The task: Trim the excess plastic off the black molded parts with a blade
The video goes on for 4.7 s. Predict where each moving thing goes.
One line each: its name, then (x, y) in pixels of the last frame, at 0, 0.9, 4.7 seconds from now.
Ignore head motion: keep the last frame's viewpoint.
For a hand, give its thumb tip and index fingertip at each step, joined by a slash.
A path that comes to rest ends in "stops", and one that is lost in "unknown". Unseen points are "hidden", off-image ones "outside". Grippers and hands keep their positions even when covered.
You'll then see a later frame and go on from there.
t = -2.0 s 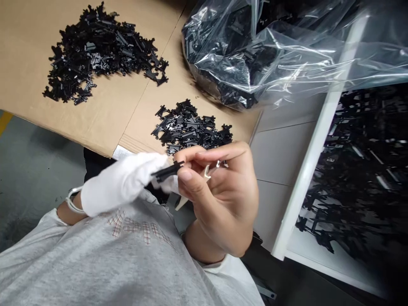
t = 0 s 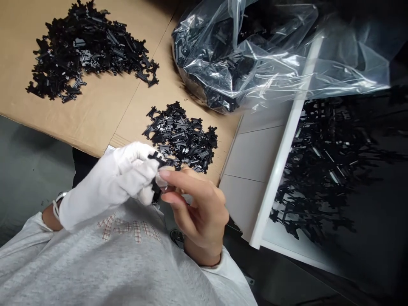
small metal trimming blade: (166, 188) (222, 191) hidden
left hand: (172, 169)/(146, 176) (197, 128)/(183, 128) (52, 76)/(47, 70)
right hand: (158, 192)/(151, 173) (227, 193)/(203, 177) unknown

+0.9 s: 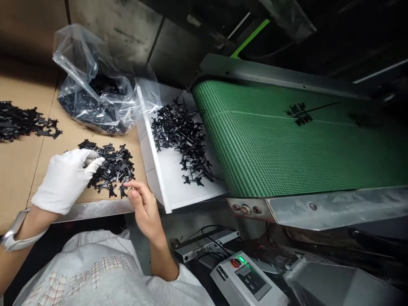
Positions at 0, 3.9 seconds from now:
left hand: (100, 155)/(97, 158) outside

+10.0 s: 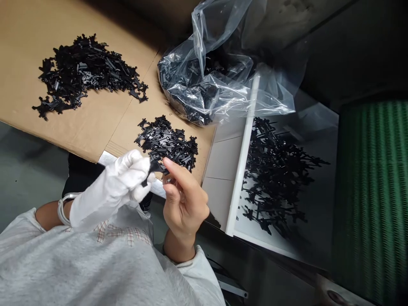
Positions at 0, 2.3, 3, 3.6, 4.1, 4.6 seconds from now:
small metal trimming blade: (172, 181) (181, 181) (188, 153) (196, 164) (169, 167) (157, 170)
black molded plastic part: (156, 166) (149, 154) (182, 150) hidden hidden hidden
black molded plastic part: hidden hidden hidden (80, 101) (111, 115) (148, 161)
right hand: (162, 184)/(161, 154) (156, 173)/(162, 159) (174, 145)/(179, 141) (182, 153)/(185, 148) (153, 155)/(153, 147) (146, 173)/(143, 135)

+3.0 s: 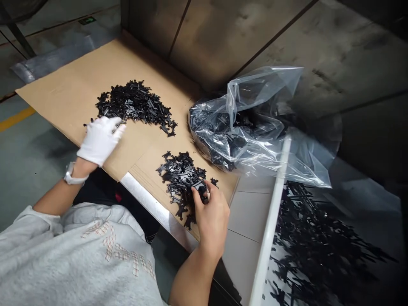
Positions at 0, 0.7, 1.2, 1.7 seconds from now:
small metal trimming blade: (207, 196) (216, 211) (189, 208) (182, 211)
black molded plastic part: hidden (117, 123) (146, 145) (174, 198)
left hand: (125, 128)/(125, 125) (117, 129)/(110, 124) (148, 141)/(138, 147) (175, 202)/(163, 207)
right hand: (194, 184)/(199, 180) (202, 195)/(204, 189) (176, 192)/(175, 182) (170, 210)/(175, 174)

